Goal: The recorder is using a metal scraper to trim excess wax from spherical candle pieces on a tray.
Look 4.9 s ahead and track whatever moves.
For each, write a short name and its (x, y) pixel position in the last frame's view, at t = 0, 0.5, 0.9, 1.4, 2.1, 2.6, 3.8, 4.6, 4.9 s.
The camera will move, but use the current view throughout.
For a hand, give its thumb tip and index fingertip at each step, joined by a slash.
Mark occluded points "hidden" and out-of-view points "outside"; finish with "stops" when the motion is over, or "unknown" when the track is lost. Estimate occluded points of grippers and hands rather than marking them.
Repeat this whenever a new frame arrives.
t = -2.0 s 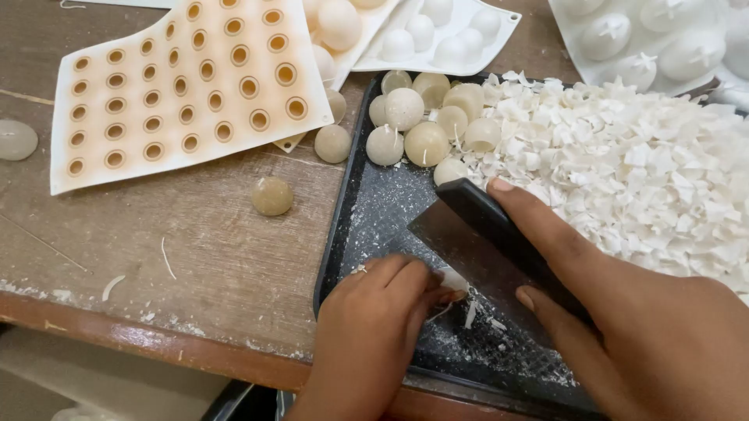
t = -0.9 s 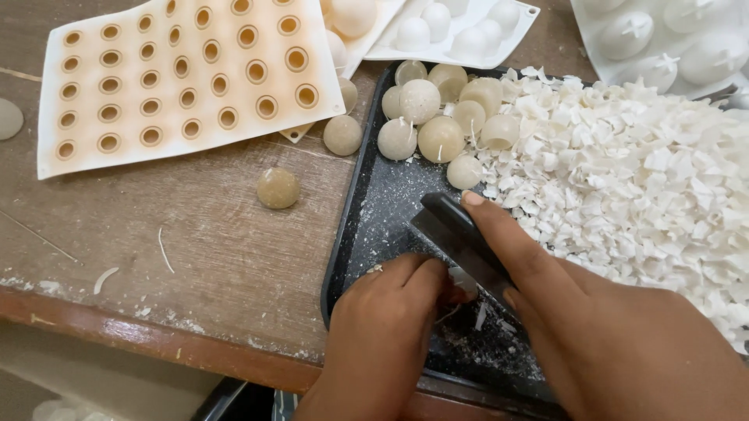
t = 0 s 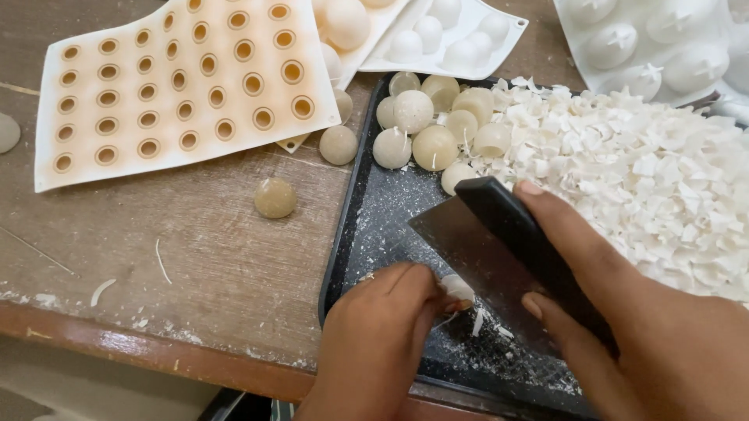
metal scraper with black handle: (510, 262) (491, 267) (466, 264) (453, 246) (542, 254) (518, 260) (476, 250) (516, 255) (512, 255)
left hand: (446, 302)/(430, 297) (435, 304)/(432, 294) (444, 300)/(439, 290) (428, 301)/(432, 294) (462, 309)/(429, 313) (456, 309)/(430, 310) (441, 308)/(435, 300) (451, 306)/(432, 305) (451, 307)/(430, 306)
right hand: (531, 308)/(546, 201) (527, 316)/(531, 213) (510, 315)/(500, 217) (501, 305)/(478, 204) (556, 293)/(597, 173) (540, 309)/(560, 184) (505, 308)/(494, 201) (536, 301)/(559, 187) (527, 299)/(549, 188)

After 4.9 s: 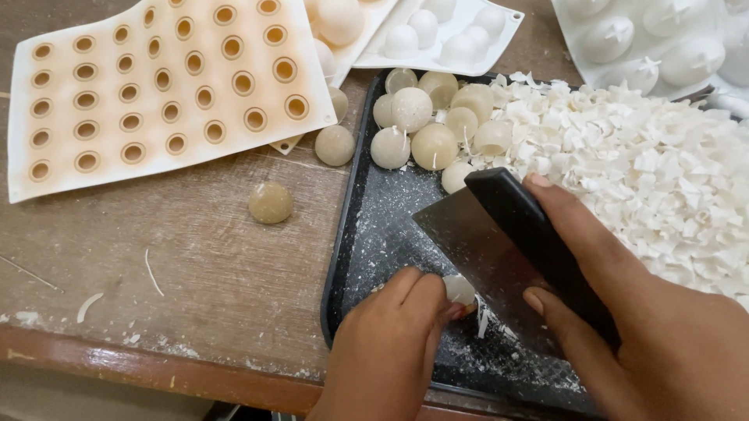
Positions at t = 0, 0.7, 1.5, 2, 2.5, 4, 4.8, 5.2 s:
metal scraper with black handle: (515, 257) (522, 258) (523, 256) (516, 255) (500, 252) (522, 252) (492, 256) (477, 250)
left hand: (456, 311)/(435, 311) (456, 310)/(435, 310) (462, 310)/(433, 314) (463, 311)/(439, 309) (454, 311)/(437, 308) (461, 306)/(435, 308) (447, 315)/(446, 309) (448, 310)/(450, 303)
right hand: (531, 301)/(551, 189) (546, 309)/(553, 190) (544, 301)/(546, 182) (534, 295)/(540, 185) (523, 300)/(511, 188) (547, 297)/(544, 184) (520, 306)/(497, 195) (519, 302)/(489, 200)

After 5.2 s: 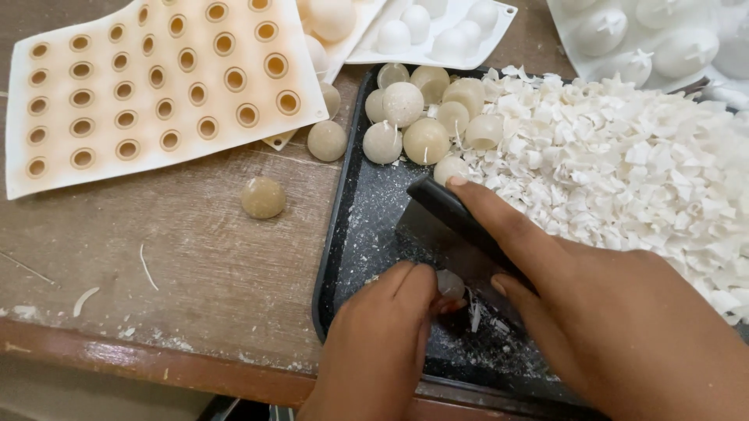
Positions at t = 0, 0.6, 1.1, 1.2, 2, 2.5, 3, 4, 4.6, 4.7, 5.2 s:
metal scraper with black handle: (463, 243) (539, 232) (514, 241) (513, 240) (509, 243) (495, 245) (497, 241) (653, 185) (636, 211) (587, 222) (517, 241)
small translucent wax candle piece: (448, 287) (452, 288) (451, 284) (450, 283) (452, 288) (457, 289) (457, 294) (460, 304) stops
left hand: (434, 303)/(436, 296) (456, 304)/(434, 288) (448, 300)/(429, 293) (448, 301)/(424, 299) (444, 306)/(434, 296) (444, 311)/(437, 309) (453, 315)/(438, 315) (457, 321)/(433, 313) (457, 321)/(432, 313) (457, 320)/(432, 310) (447, 321)/(430, 311)
right hand: (505, 294)/(475, 192) (551, 269)/(579, 144) (533, 286)/(541, 164) (533, 283)/(541, 163) (532, 287)/(537, 163) (515, 298)/(516, 183) (515, 278)/(509, 169) (627, 226)/(658, 169) (632, 241)/(730, 102) (592, 262)/(660, 124) (532, 286)/(556, 169)

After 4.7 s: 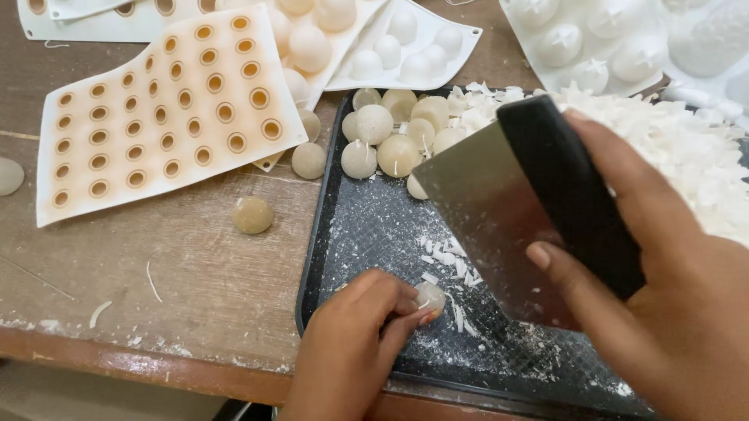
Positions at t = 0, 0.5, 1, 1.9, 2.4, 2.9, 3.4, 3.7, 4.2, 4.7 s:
metal scraper with black handle: (529, 213) (479, 237) (484, 236) (482, 241) (476, 242) (478, 243) (460, 246) (439, 242) (402, 236) (403, 234)
left hand: (428, 315)/(405, 306) (421, 316)/(404, 307) (441, 316)/(410, 307) (434, 314)/(412, 303) (416, 311)/(408, 299) (420, 313)/(404, 309) (419, 310)/(406, 304) (420, 313)/(409, 304) (412, 318)/(420, 292) (418, 324)/(422, 305)
right hand: (539, 251)/(579, 119) (496, 278)/(509, 167) (499, 274)/(518, 164) (498, 285)/(510, 171) (499, 291)/(513, 177) (496, 285)/(506, 169) (495, 303)/(495, 189) (471, 294)/(465, 193) (462, 299)/(425, 199) (464, 297)/(426, 195)

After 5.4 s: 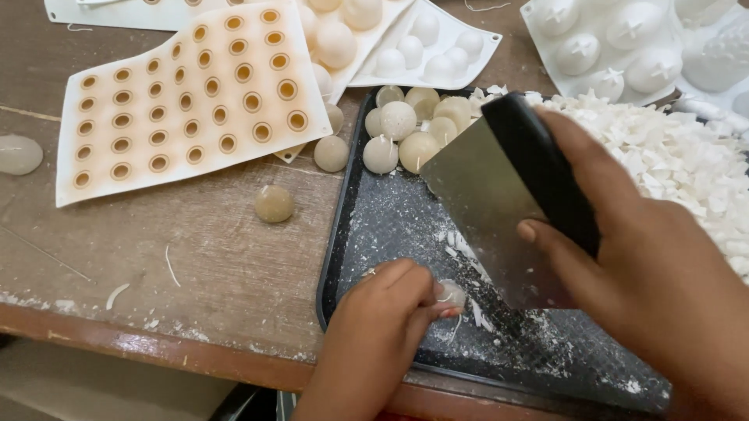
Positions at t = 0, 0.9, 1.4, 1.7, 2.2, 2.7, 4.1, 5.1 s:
metal scraper with black handle: (513, 205) (497, 249) (494, 255) (479, 253) (462, 249) (499, 238) (479, 251) (494, 242)
left hand: (450, 308)/(420, 306) (435, 305)/(406, 305) (432, 305)/(410, 305) (426, 303)/(409, 304) (421, 301)/(409, 301) (438, 301)/(411, 304) stops
right hand: (526, 231)/(556, 112) (512, 286)/(522, 174) (511, 291)/(515, 184) (505, 292)/(503, 193) (492, 296)/(479, 204) (523, 275)/(531, 170) (505, 286)/(492, 185) (506, 279)/(519, 173)

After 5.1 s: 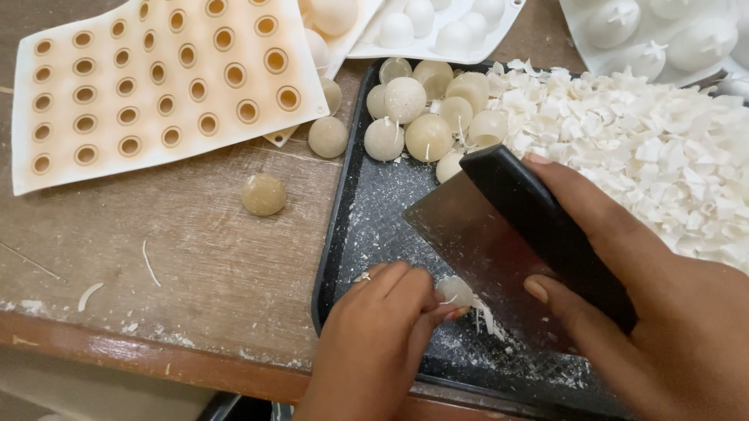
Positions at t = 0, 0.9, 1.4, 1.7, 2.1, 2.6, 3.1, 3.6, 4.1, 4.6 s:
metal scraper with black handle: (517, 246) (513, 248) (511, 249) (499, 248) (473, 248) (434, 236) (528, 232) (514, 250) (506, 246) (475, 240)
left hand: (450, 310)/(422, 310) (449, 308)/(421, 310) (442, 307)/(419, 310) (446, 309)/(424, 309) (439, 316)/(431, 309) (425, 321)/(432, 304) (450, 317)/(421, 314) (453, 316)/(425, 316) (456, 315)/(428, 312) (444, 318)/(431, 309)
right hand: (529, 287)/(551, 169) (531, 290)/(537, 165) (527, 290)/(544, 173) (524, 293)/(529, 173) (510, 304)/(496, 190) (493, 305)/(460, 191) (550, 277)/(571, 144) (529, 296)/(557, 178) (525, 295)/(543, 178) (500, 293)/(496, 178)

